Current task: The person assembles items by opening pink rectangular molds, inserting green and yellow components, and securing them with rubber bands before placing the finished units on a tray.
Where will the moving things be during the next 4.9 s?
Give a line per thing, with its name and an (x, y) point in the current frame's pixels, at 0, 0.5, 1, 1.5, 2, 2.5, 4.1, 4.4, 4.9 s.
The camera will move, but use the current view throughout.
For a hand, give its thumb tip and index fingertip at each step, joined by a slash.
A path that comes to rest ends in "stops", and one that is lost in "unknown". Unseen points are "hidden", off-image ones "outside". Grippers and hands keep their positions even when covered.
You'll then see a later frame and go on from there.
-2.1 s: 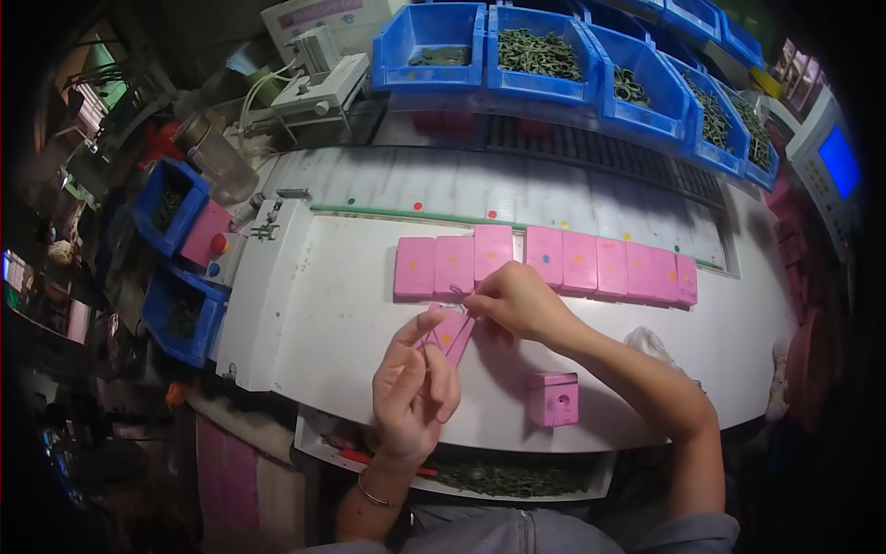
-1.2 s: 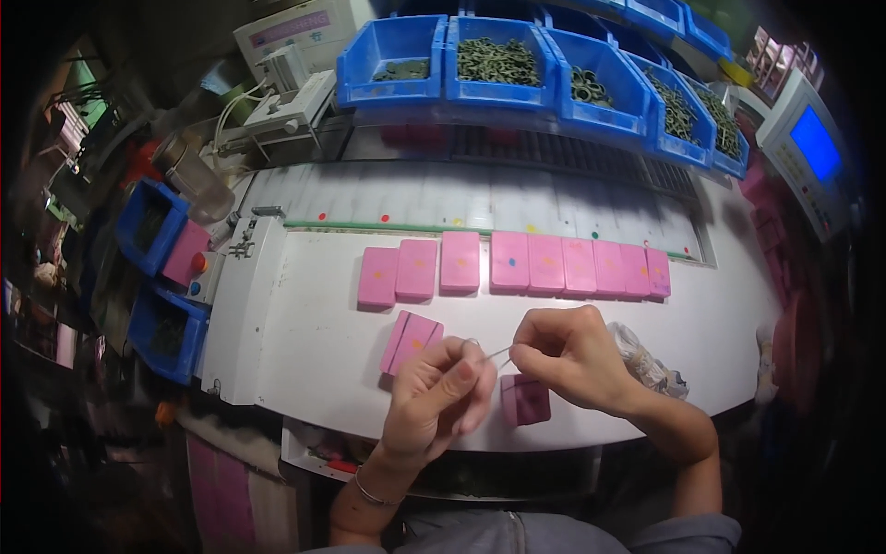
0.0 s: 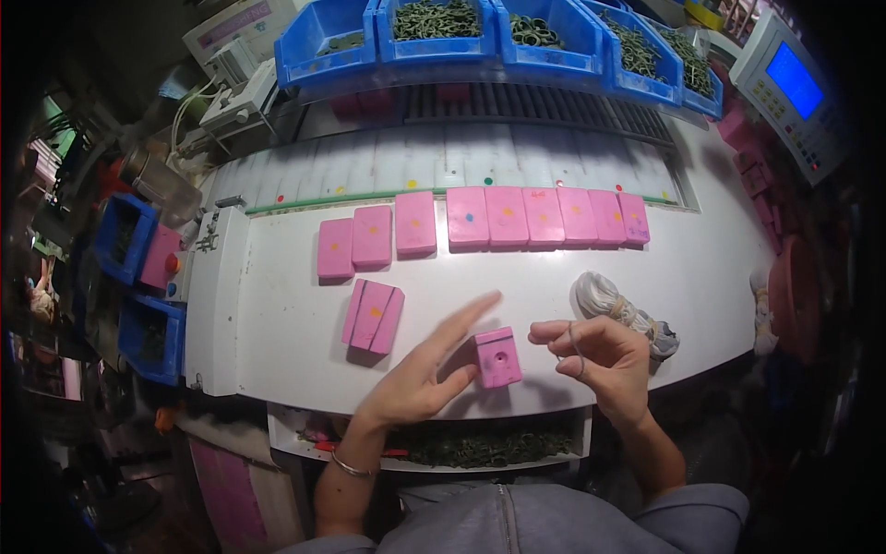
pink rubber mold block: (497, 357) (518, 354) (523, 370) (496, 332) (275, 183) (244, 154) hidden hidden hidden
pink rubber mold with yellow mark: (374, 317) (374, 317) (374, 317) (374, 317) (374, 317) (374, 317) (470, 343) (500, 350) (510, 353)
dark rubber band: (576, 348) (553, 377) (544, 369) (517, 340) hidden hidden hidden hidden hidden
dark rubber band: (383, 317) (383, 317) (383, 317) (383, 317) (383, 317) (383, 317) (530, 338) (541, 311) hidden
dark rubber band: (356, 312) (356, 312) (356, 312) (356, 312) (356, 312) (356, 312) (475, 320) (504, 330) (511, 335)
left hand: (478, 371)/(492, 308) (523, 386)/(507, 334) (508, 397)/(509, 351) (509, 382)/(465, 311) (286, 203)/(258, 179) (251, 157)/(237, 161) (504, 396)/(481, 295) (525, 387)/(490, 281) (522, 379)/(507, 283)
right hand: (556, 368)/(558, 345) (522, 392)/(534, 337) (536, 396)/(539, 346) (516, 369)/(524, 316) (494, 316)/(489, 290) (485, 322)/(477, 311) (543, 349)/(543, 340) (552, 354)/(543, 321) (543, 353)/(528, 325)

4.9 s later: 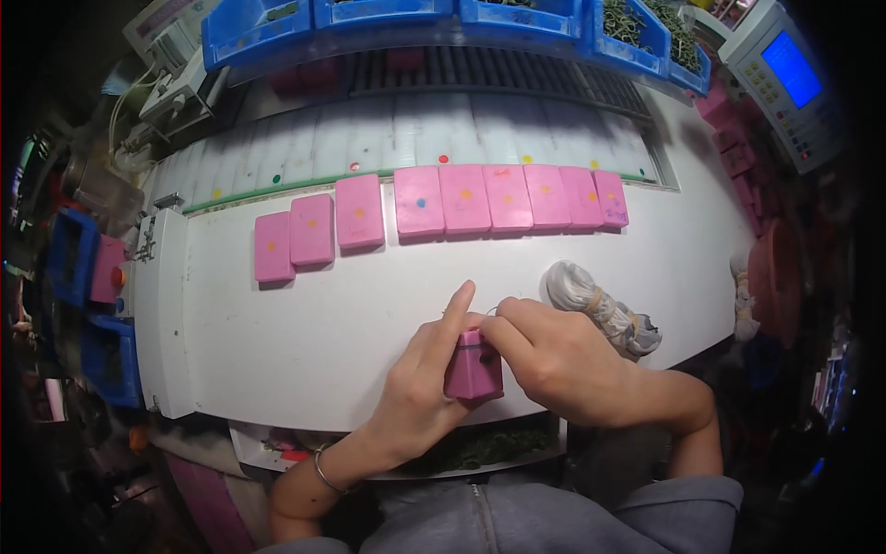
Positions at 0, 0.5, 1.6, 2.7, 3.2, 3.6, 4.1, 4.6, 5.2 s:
pink rubber mold with yellow mark: (473, 367) (481, 361) (458, 373) (430, 373) (438, 375) (431, 382) (447, 330) stops
dark rubber band: (473, 346) (482, 326) (460, 255) stops
green wax ring: hidden hidden hidden (448, 369) (461, 375) (468, 386) (488, 383) (501, 407) (482, 404)
large yellow and pink mold core: hidden hidden hidden hidden (459, 369) (466, 398) (468, 388) (480, 408) (459, 407)
small yellow and pink plug: hidden hidden hidden hidden hidden (467, 366) (502, 375) (516, 406) (529, 362)
left hand: (489, 384)/(467, 282) (493, 383)/(476, 279) (459, 401)/(453, 328) (439, 403)/(420, 330) (439, 401)/(422, 329) (441, 405)/(432, 339) (468, 402)/(466, 357) (479, 419)/(482, 383) (463, 418)/(459, 385)
right hand: (513, 359)/(494, 330) (509, 343)/(500, 317) (444, 424)/(487, 375) (471, 398)/(445, 331) (461, 400)/(461, 339) (445, 417)/(459, 342) (489, 391)/(497, 354) (517, 405)/(519, 393) (531, 371)/(538, 356)

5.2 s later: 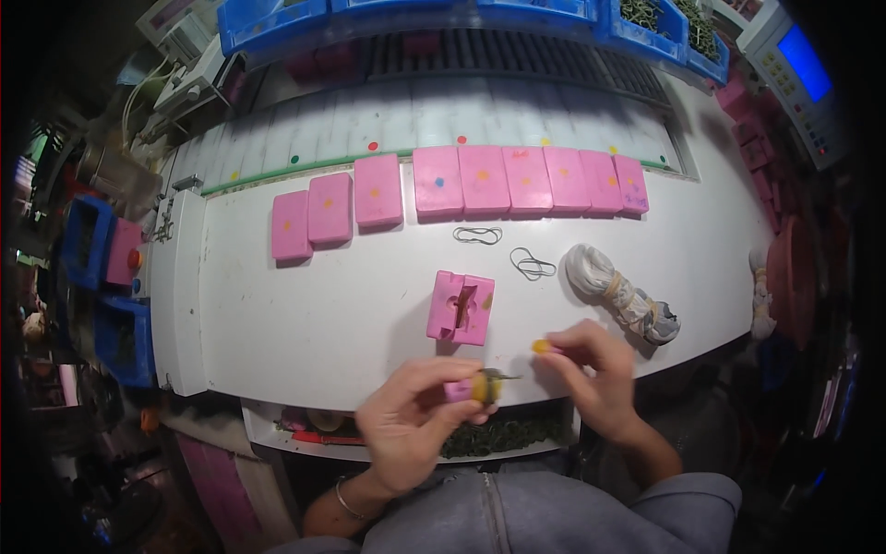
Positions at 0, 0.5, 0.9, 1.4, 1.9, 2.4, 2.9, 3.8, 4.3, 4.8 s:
green wax ring: (493, 386) (530, 394) (546, 397) (525, 403) (500, 399) (496, 415) (479, 391) (513, 416) (511, 396) (486, 385)
large yellow and pink mold core: (469, 389) (504, 405) (516, 412) (455, 417) (449, 415) (458, 413) (462, 422) (459, 434) (464, 415) (452, 391)
left hand: (473, 400)/(469, 366) (504, 414)/(512, 381) (513, 423)/(513, 395) (476, 413)/(484, 369) (498, 415)/(493, 373) (488, 421)/(507, 385) (437, 373)/(509, 381) (514, 431)/(497, 389) (516, 411)/(498, 374) (486, 406)/(469, 355)
right hand: (544, 356)/(551, 340) (519, 408)/(517, 387) (524, 412)/(528, 385) (529, 435)/(544, 377) (526, 400)/(530, 387) (537, 403)/(527, 438) (520, 412)/(520, 404) (520, 431)/(516, 414) (552, 376)/(538, 380) (545, 358)/(551, 338)

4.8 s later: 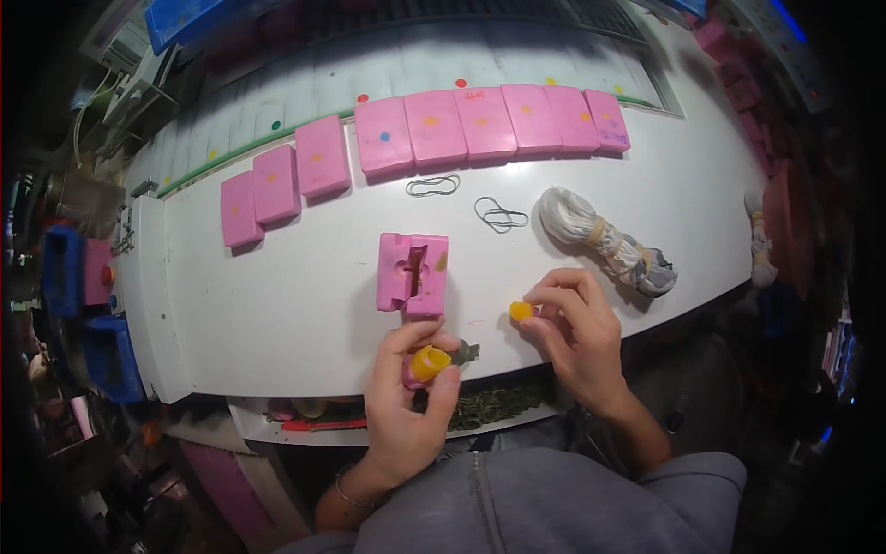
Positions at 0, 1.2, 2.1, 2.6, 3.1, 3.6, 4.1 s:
pink rubber mold with yellow mark: (413, 274) (413, 274) (413, 274) (413, 274) (437, 283) (453, 285) (439, 277)
green wax ring: (464, 355) hidden (467, 352) (200, 301) (171, 271) stops
large yellow and pink mold core: (426, 364) (475, 343) (581, 217) (603, 218) (560, 253) (503, 295) (503, 295)
small yellow and pink plug: (523, 312) (471, 326) hidden hidden hidden hidden (507, 278)
tied white cloth powder bag: (606, 241) (606, 241) (606, 241) (606, 241) (606, 241) (606, 241) (552, 229)
left hand: (467, 378)/(441, 323) (482, 350)/(482, 293) (470, 367)/(461, 331) (213, 314)/(178, 296) (446, 276)/(435, 232) (476, 331)/(450, 243) (473, 332)/(420, 212)
right hand: (530, 318)/(534, 296) (484, 378)/(475, 293) (594, 222)/(594, 175) (598, 230)/(611, 192) (474, 312)/(455, 244) (450, 205)/(454, 203) (583, 274)/(544, 205)

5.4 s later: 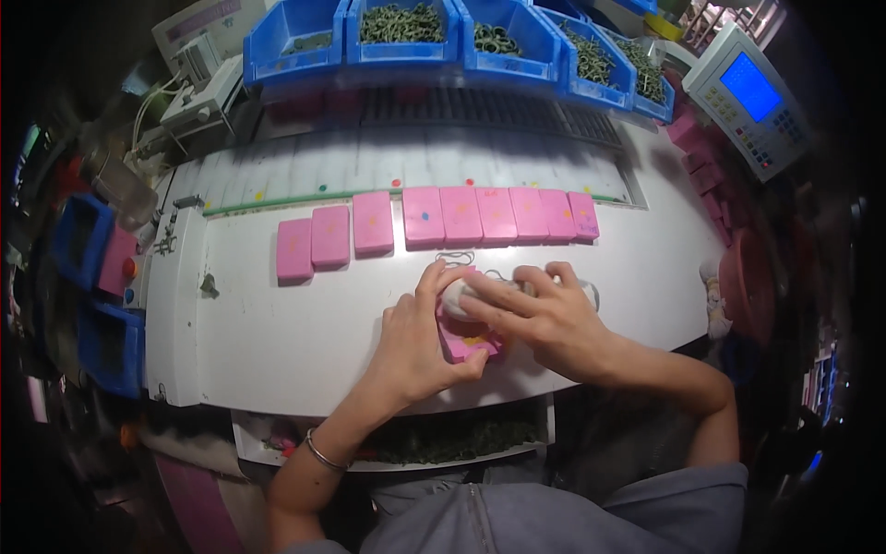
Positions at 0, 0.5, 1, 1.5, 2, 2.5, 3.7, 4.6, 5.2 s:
pink rubber mold with yellow mark: (468, 332) (462, 316) (453, 336) (461, 335) (449, 333) (464, 333) (462, 340) (477, 337) (467, 341)
dark rubber band: (496, 276) (496, 276) (496, 276) (496, 276) (496, 276) (496, 276) (497, 281) (481, 300) (532, 327)
large yellow and pink mold core: (501, 339) (501, 339) (482, 311) (495, 315) (475, 327) (473, 337) hidden hidden hidden
small yellow and pink plug: (505, 327) (505, 327) (475, 291) (485, 295) hidden hidden hidden hidden hidden
tied white cloth powder bag: (515, 296) (586, 294) stops
left hand: (479, 355)/(444, 258) (471, 334)/(479, 291) (456, 369)/(458, 298) (462, 367)/(463, 287) (464, 372)/(452, 308) (469, 371)/(448, 302) (468, 367)/(452, 316) (463, 305)/(456, 297) (467, 365)/(457, 316)
right hand: (511, 328)/(471, 296) (517, 367)/(518, 325) (497, 346)/(498, 312) (499, 349)/(489, 281) (481, 367)/(472, 279) (479, 356)/(468, 284) (515, 287)/(516, 265) (509, 301)/(490, 260) (526, 344)/(524, 309)

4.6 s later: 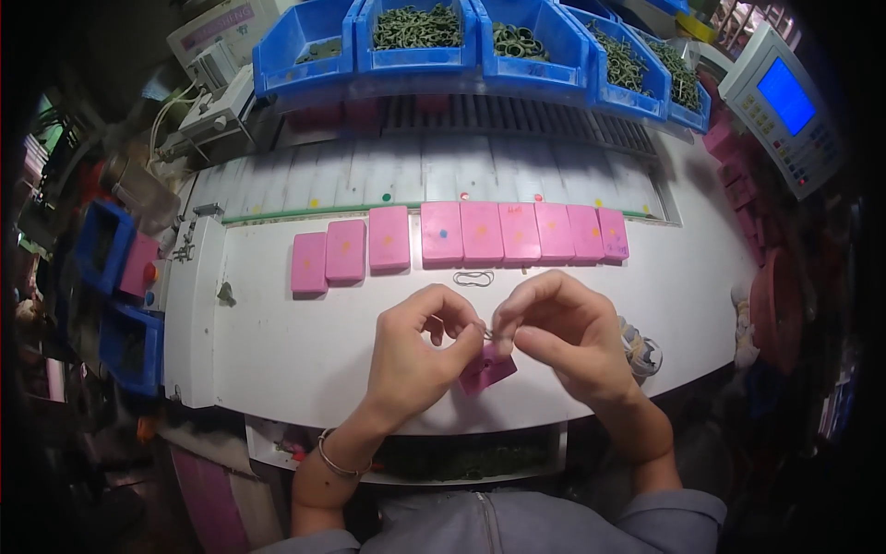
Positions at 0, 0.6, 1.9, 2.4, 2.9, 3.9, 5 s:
pink rubber mold with yellow mark: (487, 368) (480, 369) (507, 390) (505, 399) (472, 381) (454, 396) (486, 381)
dark rubber band: (491, 334) (545, 360) (536, 376) (528, 376) (488, 370) hidden (460, 379)
dark rubber band: (473, 278) (473, 278) (473, 278) (473, 278) (473, 278) (472, 364) (519, 386)
left hand: (475, 334)/(469, 326) (479, 392)/(470, 344) (492, 409)/(489, 366) (481, 410)/(486, 365) (469, 405)/(460, 367) (450, 343)/(436, 342) (485, 406)/(474, 363)
right hand: (518, 339)/(501, 295) (540, 377)/(539, 342) (512, 415)/(517, 356) (540, 413)/(524, 358) (509, 398)/(486, 342) (516, 383)/(494, 362) (495, 414)/(501, 351)

